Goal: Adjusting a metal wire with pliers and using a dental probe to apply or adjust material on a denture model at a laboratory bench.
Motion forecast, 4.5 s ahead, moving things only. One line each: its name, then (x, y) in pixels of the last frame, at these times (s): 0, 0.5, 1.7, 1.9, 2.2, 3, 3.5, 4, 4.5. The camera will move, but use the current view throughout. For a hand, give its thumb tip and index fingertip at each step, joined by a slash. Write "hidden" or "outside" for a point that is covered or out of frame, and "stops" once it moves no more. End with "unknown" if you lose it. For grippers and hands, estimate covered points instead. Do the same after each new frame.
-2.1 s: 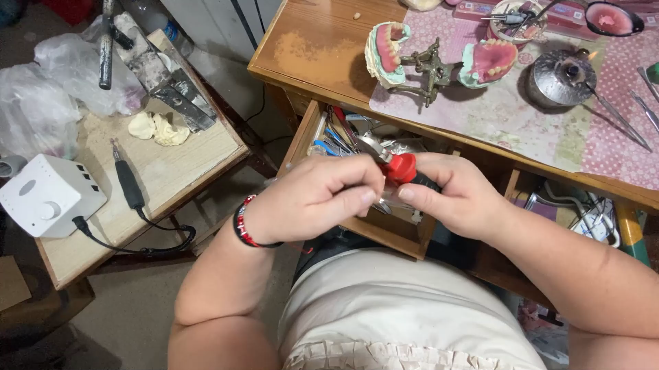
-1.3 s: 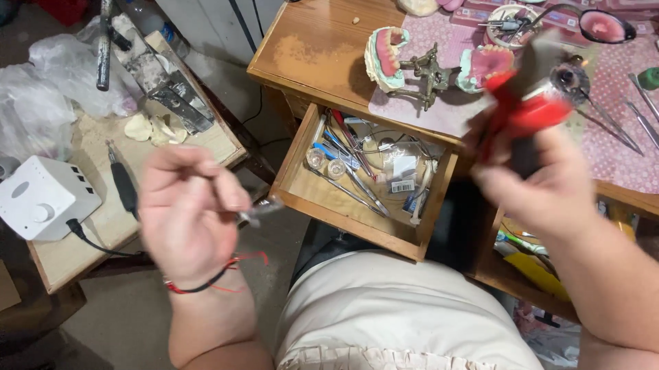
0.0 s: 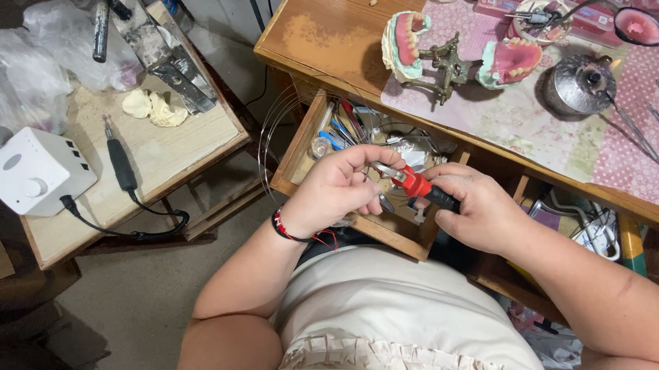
red-handled wire cutters: (416, 184) (415, 184) (413, 185) (413, 184) (412, 184) (419, 197) (415, 196) (556, 154) (585, 247)
coil of metal wire: (293, 152) (294, 154) (295, 155) (294, 156) (295, 156) (311, 144) (307, 151) (343, 211) (363, 166)
left hand: (373, 190)/(393, 160) (370, 189)/(392, 160) (368, 192)/(390, 161) (369, 191)/(391, 160) (369, 191)/(391, 160) (400, 192)/(400, 198) (393, 180)/(393, 192) (370, 252)/(353, 255) (384, 204)/(373, 208)
right hand: (440, 210)/(420, 205) (439, 209)/(420, 202) (437, 210)/(419, 203) (438, 211)/(420, 204) (437, 211)/(419, 204) (438, 201)/(420, 170) (426, 200)/(427, 182) (537, 165)/(545, 142) (588, 282)/(598, 248)

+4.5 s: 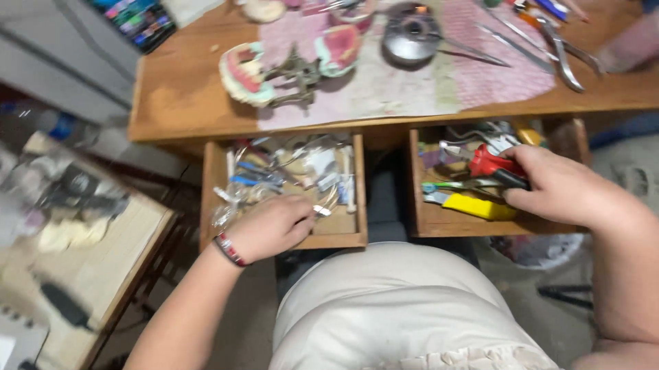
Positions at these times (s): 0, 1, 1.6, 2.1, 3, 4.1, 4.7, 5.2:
red-handled wire cutters: (494, 168) (522, 141) hidden hidden hidden hidden hidden hidden
coil of metal wire: (276, 197) (286, 156) hidden hidden hidden hidden hidden hidden
short piece of wire: hidden hidden hidden hidden hidden (327, 127) (335, 140) (341, 139)
steel pliers: (563, 51) (563, 51) (557, 47) (597, 68) (359, 102) (357, 142) (359, 149) (362, 149)
wooden drawer of dental tools: (285, 191) (292, 156) (312, 112) (250, 107) stops
wooden drawer with yellow utility knife: (494, 183) (489, 161) (483, 134) stops
left hand: (311, 220)/(304, 228) (273, 172)/(267, 174) (266, 131)/(262, 130) (254, 140)/(262, 144) (320, 126)/(330, 121) (330, 135)/(323, 132) (329, 138)/(327, 136) (334, 139)/(331, 137)
right hand: (509, 196)/(505, 162) (497, 193)/(531, 172) (548, 77)/(567, 72) (615, 94)/(607, 73) (343, 138)/(346, 132) (356, 163)/(345, 160) (362, 164)/(340, 163) (367, 163)/(346, 168)

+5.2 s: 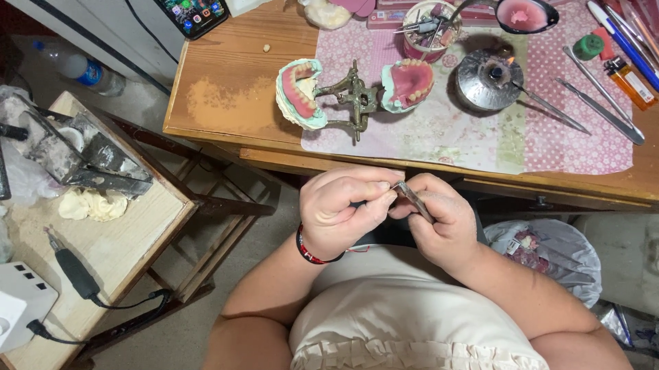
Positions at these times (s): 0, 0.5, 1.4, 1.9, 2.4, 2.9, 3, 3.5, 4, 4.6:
short piece of wire: (394, 185) (397, 182) (411, 199) (357, 168) (390, 183) (400, 193) (400, 193) (404, 197) (404, 209) (406, 207)
steel pliers: (415, 200) (418, 199) (419, 218) (399, 205) (410, 200) (420, 204) (420, 205) (423, 208) stops
left hand: (391, 192)/(390, 192) (392, 188)/(393, 182) (411, 213)/(409, 211) (352, 165)/(351, 158) (386, 190)/(385, 184) (397, 197)/(397, 190) (398, 197)/(399, 190) (402, 203)/(400, 194) (400, 206)/(402, 206) (405, 210)/(404, 207)
right hand: (412, 208)/(390, 211) (416, 206)/(394, 214) (405, 240)/(385, 229) (401, 240)/(374, 232) (408, 216)/(385, 201) (420, 202)/(405, 205) (418, 202)/(404, 206) (418, 201)/(407, 215) (412, 213)/(404, 231) (413, 197)/(407, 216)

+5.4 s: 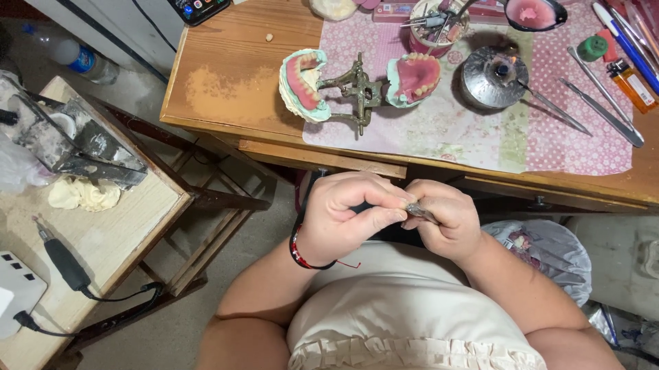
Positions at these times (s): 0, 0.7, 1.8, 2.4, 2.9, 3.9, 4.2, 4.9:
short piece of wire: (406, 209) (407, 194) (395, 192) (390, 182) (385, 179) stops
steel pliers: (422, 213) (448, 175) (442, 186) (422, 198) (415, 202) (411, 203) (411, 203) (410, 198)
left hand: (405, 210)/(405, 208) (404, 198)/(406, 193) (391, 194)/(388, 186) (384, 188)/(382, 186) (383, 185)/(381, 184) (380, 184)/(377, 185) (380, 185)/(378, 185) (384, 181)/(390, 168)
right hand: (402, 204)/(405, 227) (409, 198)/(412, 190) (421, 213)/(410, 206) (419, 234)/(392, 205) (423, 239)/(386, 206) (421, 230)/(390, 211) (425, 228)/(392, 213) (421, 217)/(395, 213)

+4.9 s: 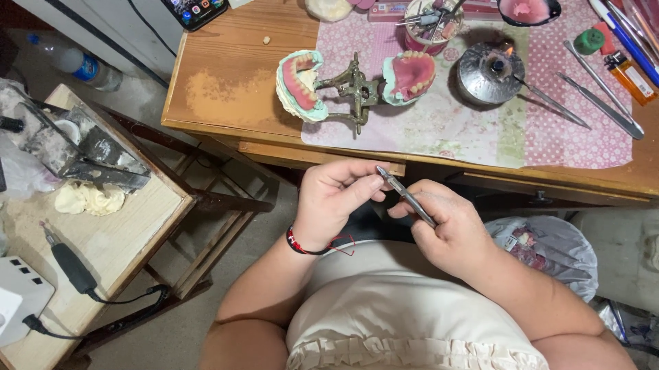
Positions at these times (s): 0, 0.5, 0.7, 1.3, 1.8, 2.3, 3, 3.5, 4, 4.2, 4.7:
short piece of wire: (380, 175) (378, 183) (381, 191) (376, 189) (372, 199) (395, 182) (427, 160) (416, 160) (407, 155) (405, 158) (411, 151)
steel pliers: (407, 196) (405, 205) (407, 212) (408, 207) (409, 214) (526, 167) (624, 128) stops
left hand: (381, 181)/(387, 167) (378, 189)/(383, 179) (382, 199)/(383, 189) (375, 194)/(378, 188) (373, 203)/(373, 201) (390, 189)/(391, 185) (417, 168)/(418, 162) (410, 162)/(409, 157) (400, 158)/(400, 152) (399, 155)/(399, 150) (401, 145)/(406, 146)
right hand: (420, 216)/(394, 212) (412, 227)/(393, 236) (410, 238)/(397, 250) (417, 230)/(401, 240) (432, 227)/(414, 238) (529, 181)/(517, 173) (514, 148)/(513, 156) (427, 154)/(426, 146) (410, 151)/(404, 152) (415, 160)/(409, 148) (426, 151)/(417, 145)

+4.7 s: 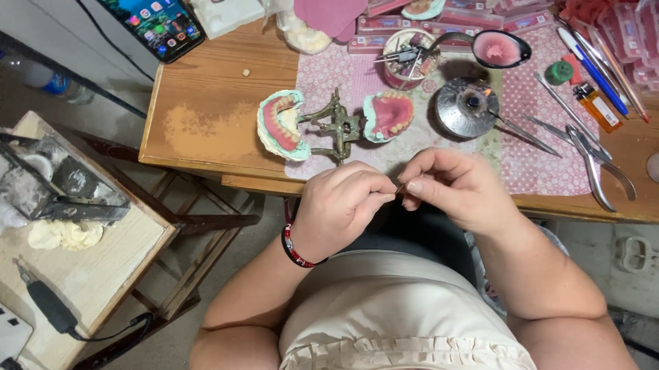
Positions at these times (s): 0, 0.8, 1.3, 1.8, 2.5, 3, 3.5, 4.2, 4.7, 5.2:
short piece of wire: (398, 189) (427, 191) (445, 200) (437, 225) (426, 224) (427, 225) (423, 218) (434, 248) (442, 259) (449, 250)
steel pliers: (596, 162) (596, 162) (645, 181) (455, 225) (440, 231) (442, 232) (439, 230) (444, 251) (439, 268) (449, 258)
left hand: (388, 186)/(393, 188) (421, 195)/(421, 195) (439, 205)/(435, 207) (435, 222)/(434, 219) (433, 231)/(431, 227) (432, 231)/(430, 226) (423, 221)/(422, 216) (436, 250)/(436, 249) (447, 262)/(448, 254) (445, 247)/(446, 243)
right hand: (413, 186)/(404, 180) (540, 162)/(550, 163) (639, 195)/(638, 192) (434, 234)/(432, 242) (426, 229)/(414, 235) (430, 233)/(415, 245) (432, 224)/(421, 241) (424, 268)/(436, 280) (441, 293)/(446, 292) (438, 280)/(454, 289)

